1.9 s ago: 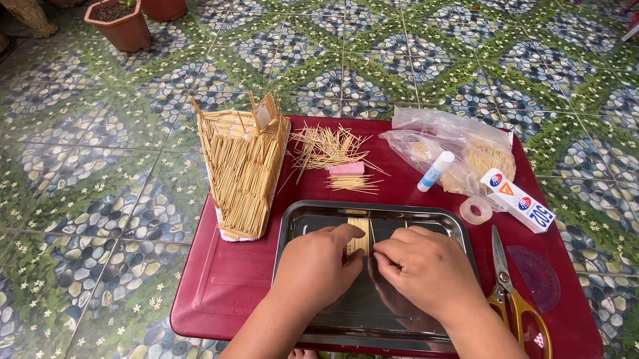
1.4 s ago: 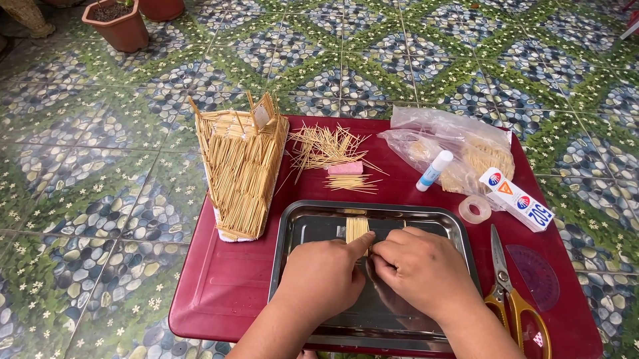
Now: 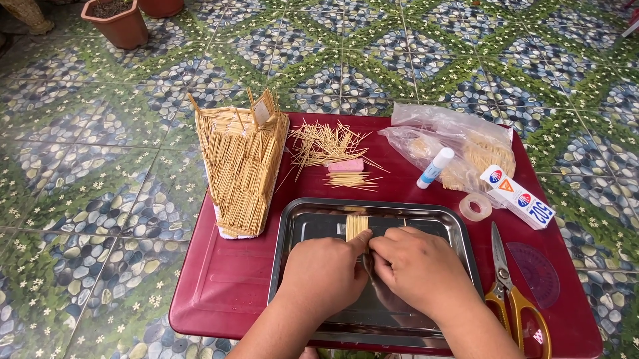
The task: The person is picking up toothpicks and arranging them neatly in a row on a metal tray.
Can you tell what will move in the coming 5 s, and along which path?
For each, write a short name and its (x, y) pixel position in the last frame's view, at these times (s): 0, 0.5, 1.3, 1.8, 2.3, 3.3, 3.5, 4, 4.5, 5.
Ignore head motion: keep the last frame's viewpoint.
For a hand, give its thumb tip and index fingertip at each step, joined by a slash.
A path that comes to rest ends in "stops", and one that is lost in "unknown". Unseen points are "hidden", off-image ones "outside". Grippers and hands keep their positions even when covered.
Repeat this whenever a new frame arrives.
left hand: (356, 265)/(368, 234) (353, 263)/(346, 262) (359, 271)/(351, 271) stops
right hand: (377, 255)/(387, 262) (382, 257)/(382, 257) (384, 251)/(380, 252) (380, 246)/(383, 250) (383, 239)/(385, 247) (380, 225)/(372, 224) (379, 224)/(371, 222) (382, 225)/(374, 225) (393, 222)/(379, 215) (385, 240)/(376, 245)

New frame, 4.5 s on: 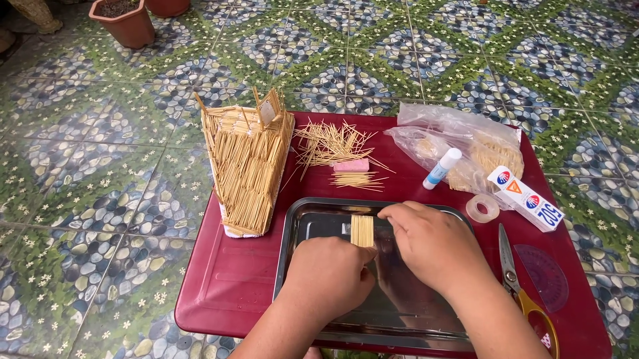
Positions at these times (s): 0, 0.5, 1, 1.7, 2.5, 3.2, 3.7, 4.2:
left hand: (361, 272)/(354, 273) (361, 270)/(355, 274) (361, 271)/(355, 275) (362, 270)/(357, 273) (361, 269)/(353, 276) (366, 267)/(356, 274) (357, 246)/(363, 244) (355, 226)/(374, 222)
right hand: (398, 222)/(383, 215) (390, 241)/(380, 245) (391, 239)/(377, 234) (391, 230)/(379, 224) (391, 224)/(378, 222) (389, 225)/(376, 221) (396, 220)/(379, 213) (392, 243)/(383, 235)

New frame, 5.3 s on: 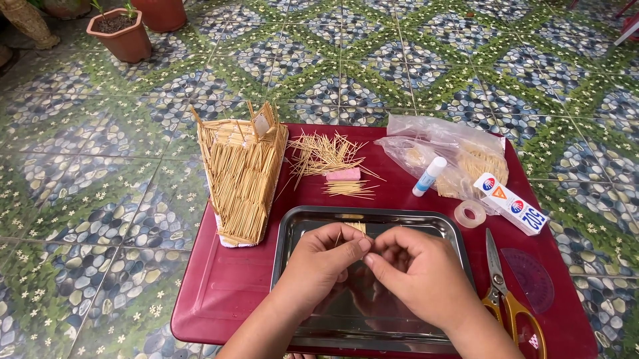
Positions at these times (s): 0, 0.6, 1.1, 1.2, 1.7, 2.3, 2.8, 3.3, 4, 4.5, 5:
thin wooden toothpick: hidden (366, 258) (370, 247) (370, 248) (369, 259) (367, 271) (367, 266) (368, 260) stops
small bunch of toothpicks: (337, 239) (334, 240) (339, 243) (338, 242) (339, 244) (343, 255) (344, 261) (343, 256) stops
left hand: (368, 241)/(364, 247) (366, 245)/(363, 250) (370, 251)/(365, 259) (368, 250)/(365, 255) (369, 251)/(361, 262) (365, 265)/(359, 270) (371, 276)/(361, 276) (366, 271)/(367, 268) (367, 267)/(368, 266) (370, 264)/(369, 264) (374, 258)/(368, 264)
right hand: (371, 256)/(373, 253) (391, 267)/(377, 266) (399, 256)/(378, 238) (399, 260)/(382, 248) (392, 261)/(363, 240) (377, 293)/(362, 234) (373, 296)/(357, 246) (373, 295)/(363, 239) (374, 290)/(368, 236) (372, 290)/(367, 235) (371, 288)/(366, 230)

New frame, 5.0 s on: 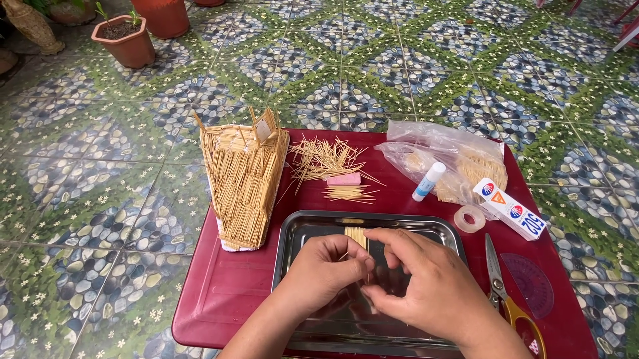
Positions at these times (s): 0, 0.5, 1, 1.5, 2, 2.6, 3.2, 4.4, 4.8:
thin wooden toothpick: (367, 261) (368, 261) (367, 261) (377, 235) (367, 256) (360, 245) (368, 245) (381, 238) (372, 241)
small bunch of toothpicks: (343, 256) (344, 256) (343, 256) (352, 234) (341, 256) (336, 245) (330, 242) hidden hidden
left hand: (374, 263)/(369, 268) (372, 264)/(369, 269) (372, 264)/(368, 269) (384, 250)/(382, 250) (370, 261)/(368, 266) (365, 244)/(362, 252) (361, 240)/(356, 246) (356, 248)/(355, 245) (356, 265)/(363, 242)
right hand: (371, 292)/(366, 235) (371, 291)/(366, 235) (371, 292)/(364, 236) (383, 271)/(379, 217) (369, 293)/(367, 229) (366, 273)/(373, 241) (374, 252)/(373, 253) (396, 245)/(397, 255) (384, 252)/(391, 262)

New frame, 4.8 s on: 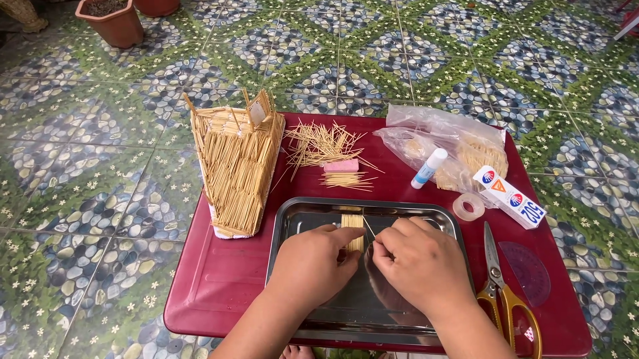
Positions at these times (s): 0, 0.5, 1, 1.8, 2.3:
right hand: (382, 240)/(389, 251) (375, 241)/(385, 254) (382, 235)/(392, 254) (371, 247)/(382, 255) (370, 248)/(382, 257)

